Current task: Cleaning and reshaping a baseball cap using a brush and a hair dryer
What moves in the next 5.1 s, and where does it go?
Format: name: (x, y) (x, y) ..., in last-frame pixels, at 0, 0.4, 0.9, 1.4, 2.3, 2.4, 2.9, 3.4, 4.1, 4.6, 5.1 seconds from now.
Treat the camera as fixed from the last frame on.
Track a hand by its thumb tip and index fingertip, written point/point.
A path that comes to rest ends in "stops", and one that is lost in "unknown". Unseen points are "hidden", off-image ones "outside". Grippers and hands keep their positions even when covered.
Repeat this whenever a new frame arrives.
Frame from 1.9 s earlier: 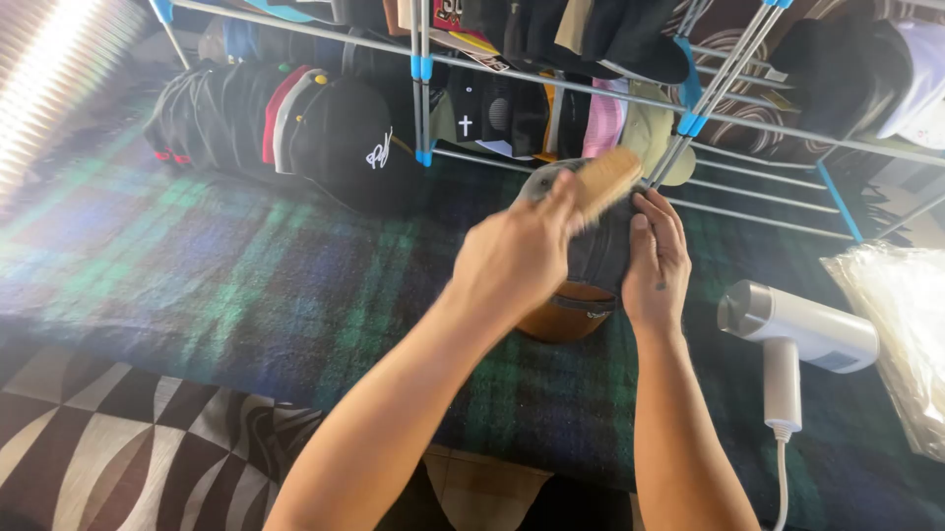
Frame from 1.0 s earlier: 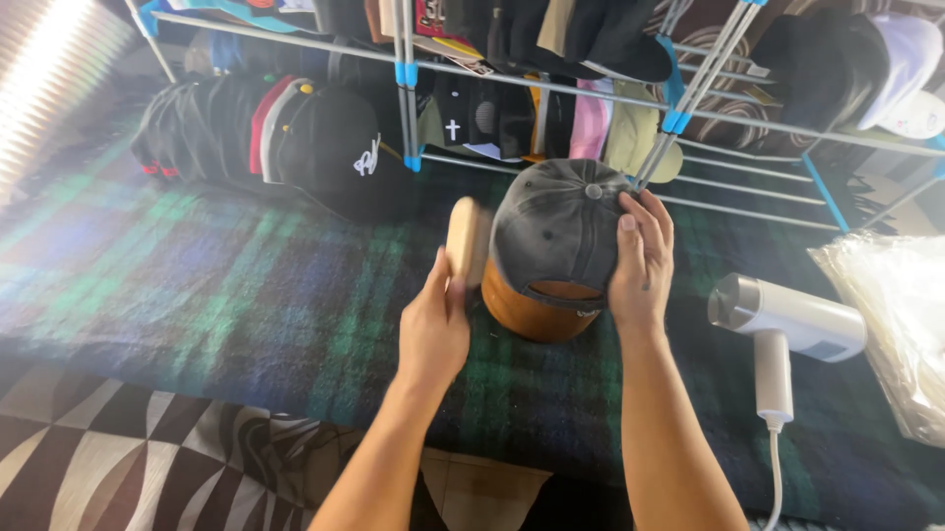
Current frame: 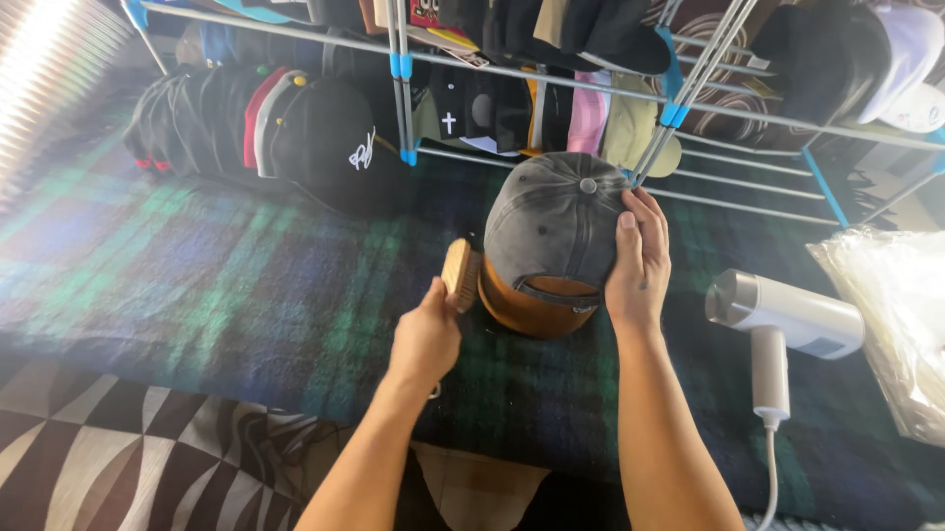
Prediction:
wooden brush: (456, 283) (546, 146) (563, 147) (523, 163) (482, 274) (467, 292) (504, 308) (638, 181) (607, 329) (658, 270) (646, 251)
washed gray baseball cap: (555, 221) (556, 225) (557, 226) (562, 222) (558, 222) (557, 220) (577, 219) (563, 225) (559, 220) (568, 223) (571, 220)
left hand: (451, 299)/(440, 282) (530, 157)/(532, 160) (533, 157)/(532, 161) (503, 186)/(503, 165) (482, 299)/(465, 260) (462, 317)/(453, 292) (534, 354)/(497, 314) (502, 309)/(490, 269) (500, 254)/(493, 212) (503, 270)/(490, 227) (504, 270)/(492, 228)
right hand: (625, 216)/(625, 194) (615, 220)/(623, 190) (619, 219)/(623, 188) (617, 223)/(623, 193) (627, 228)/(625, 197) (623, 227)/(623, 197) (544, 386)/(528, 342) (668, 229)/(672, 195) (631, 354)/(625, 342) (671, 293)/(670, 275) (663, 252)/(657, 242)

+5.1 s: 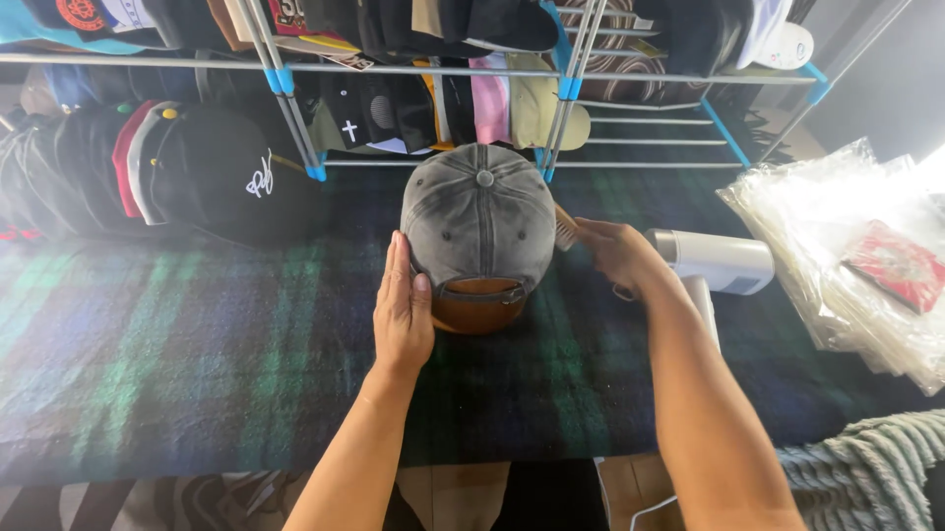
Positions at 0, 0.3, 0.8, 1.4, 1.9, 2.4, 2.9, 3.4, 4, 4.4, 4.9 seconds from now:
wooden brush: (565, 227) (570, 252) (569, 241) (568, 211) (582, 154) (584, 160) (549, 135) (509, 145) (579, 160) (542, 150) (566, 268)
left hand: (423, 278)/(403, 237) (419, 280)/(399, 240) (419, 280)/(398, 242) (415, 281)/(396, 241) (393, 182)/(396, 161) (412, 143)/(439, 168) (479, 283)/(462, 234) (495, 318)/(514, 283) (492, 326)/(510, 288) stops
right hand: (581, 226)/(575, 217) (579, 286)/(578, 267) (580, 296)/(594, 264) (579, 242)/(572, 234) (553, 185)/(553, 179) (560, 190)/(551, 191) (579, 162)/(593, 128) (547, 160)/(539, 143) (594, 193)/(594, 180) (578, 175)/(570, 157) (581, 284)/(579, 273)

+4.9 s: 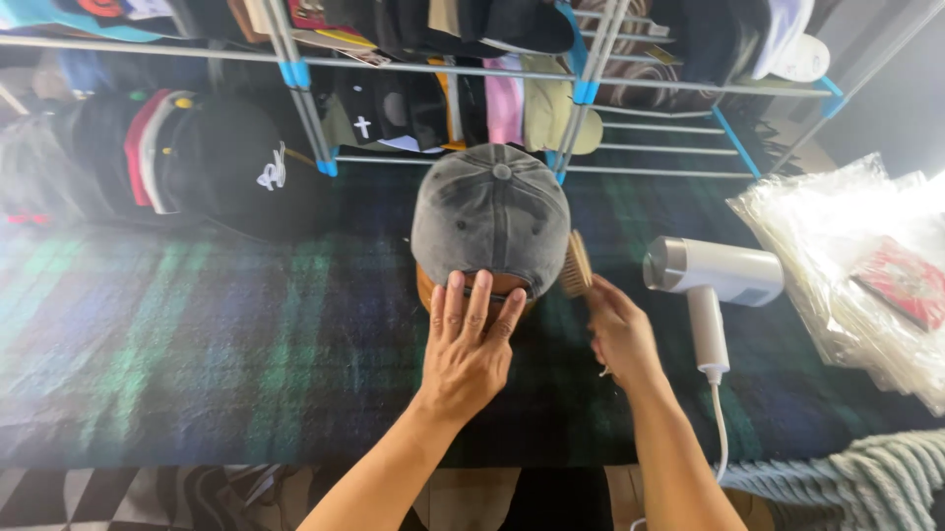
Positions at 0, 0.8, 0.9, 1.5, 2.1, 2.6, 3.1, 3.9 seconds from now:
wooden brush: (579, 271) (488, 178) (440, 273) (458, 240) (437, 159) (401, 277) (397, 239) (434, 304)
left hand: (501, 329)/(526, 291) (507, 369)/(505, 314) (503, 370)/(503, 322) (463, 295)/(421, 252) (415, 184)/(417, 178) (403, 296)/(393, 274) (406, 256)/(395, 235) (466, 354)/(436, 325)
right hand: (594, 288)/(591, 277) (530, 238)/(522, 192) (502, 308)/(465, 277) (544, 289)/(543, 278) (561, 218)/(566, 188) (568, 232)/(571, 199) (570, 232)/(576, 194) (484, 396)/(477, 337)

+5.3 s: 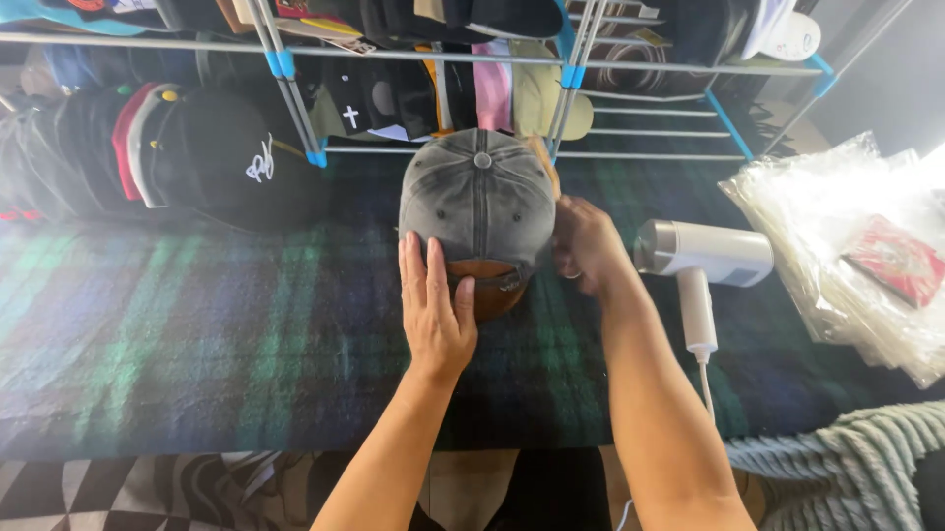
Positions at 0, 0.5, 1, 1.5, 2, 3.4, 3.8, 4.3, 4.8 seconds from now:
wooden brush: (548, 174) (609, 289) (599, 305) stops
white handheld steamer (hair dryer): (703, 257) (703, 257) (706, 259) (702, 262) (692, 236) (347, 216) (350, 228) (354, 239) (347, 244)
washed gray baseball cap: (477, 201) (483, 203) (486, 200) (482, 202) (477, 205) (479, 205) (493, 217) stops
left hand: (468, 278)/(435, 241) (486, 287)/(441, 249) (486, 285)/(442, 246) (481, 286)/(437, 248) (495, 333)/(490, 300) (399, 268)/(413, 265) (400, 293)/(412, 282) (408, 300)/(420, 291) (421, 288)/(426, 282)
right hand: (564, 214)/(543, 211) (615, 326)/(617, 307) (686, 302)/(727, 287) (679, 307)/(708, 287) (660, 331)/(692, 274) (548, 206)/(528, 203) (573, 242)/(550, 233) (563, 231)/(542, 215) (534, 261)/(575, 190)

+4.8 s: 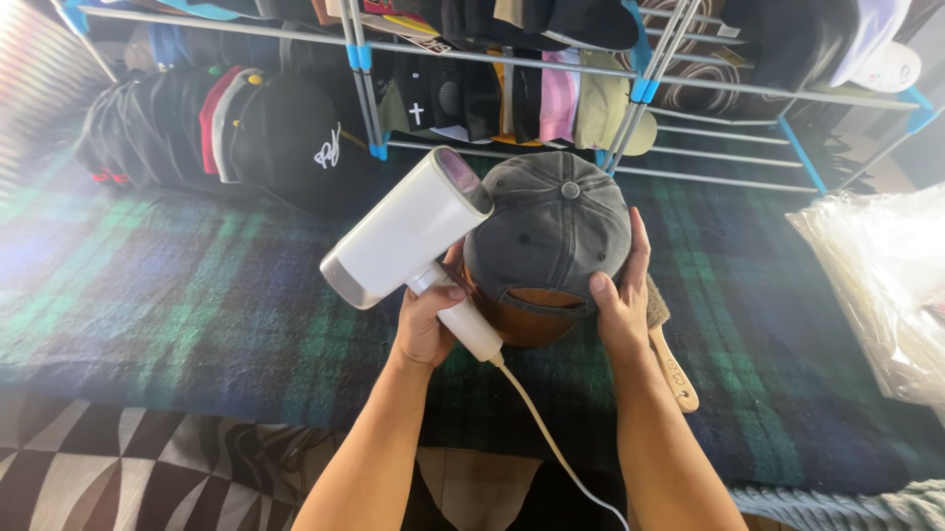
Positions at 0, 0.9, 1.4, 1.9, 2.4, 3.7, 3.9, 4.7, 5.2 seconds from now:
white handheld steamer (hair dryer): (409, 237) (362, 154) (418, 95) (371, 145) (411, 180) (417, 201) (401, 210) (421, 76) (513, 86)
left hand: (471, 288)/(476, 284) (382, 232)/(357, 178) (432, 157)/(412, 147) (416, 200)/(395, 205) (449, 231)/(452, 226) (452, 251)/(456, 216) (450, 260)/(452, 244) (424, 164)/(414, 151) (472, 134)/(458, 118)
right hand: (588, 275)/(638, 208) (587, 202)/(579, 167) (586, 132)/(553, 129) (662, 186)/(613, 173) (652, 198)/(594, 177) (637, 157)/(576, 178) (649, 171)/(629, 138) (550, 235)/(576, 139) (547, 216)/(588, 137)

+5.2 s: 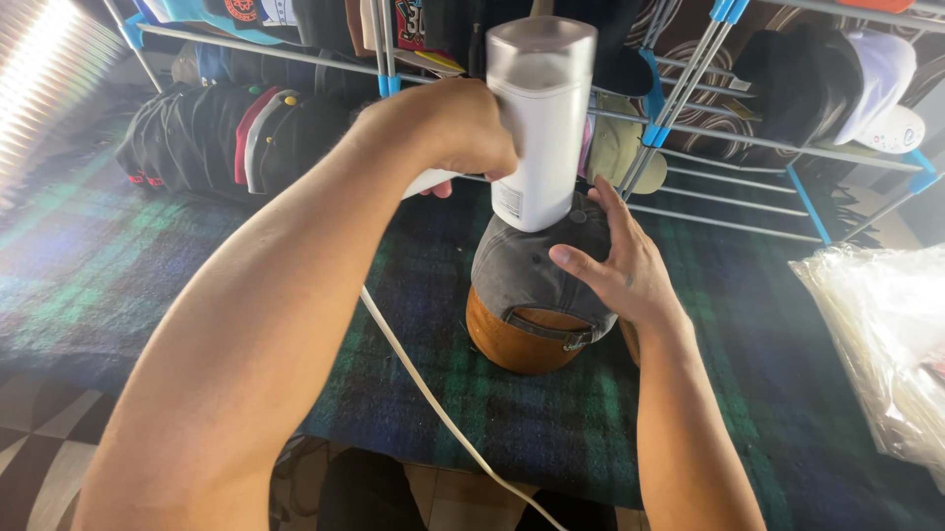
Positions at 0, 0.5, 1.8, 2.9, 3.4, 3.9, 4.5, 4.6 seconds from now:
white handheld steamer (hair dryer): (534, 130) (535, 127) (377, 245) (437, 300) (403, 316) (409, 290) (399, 316) (403, 317)
washed gray baseball cap: (543, 260) (537, 266) (538, 261) (563, 254) (554, 255) (570, 249) (559, 257) (557, 258)
left hand: (494, 170)/(482, 154) (486, 157)/(478, 154) (376, 304)/(362, 294) (440, 345)/(391, 287) (422, 350)/(404, 342) (427, 325)/(428, 360) (426, 360)/(425, 394) (424, 362)/(428, 399)
right hand: (558, 248)/(601, 176) (561, 244)/(600, 177) (578, 250)/(605, 196) (559, 313)/(651, 235) (549, 317)/(654, 237) (553, 304)/(661, 225) (546, 312)/(647, 234) (546, 313)/(646, 235)

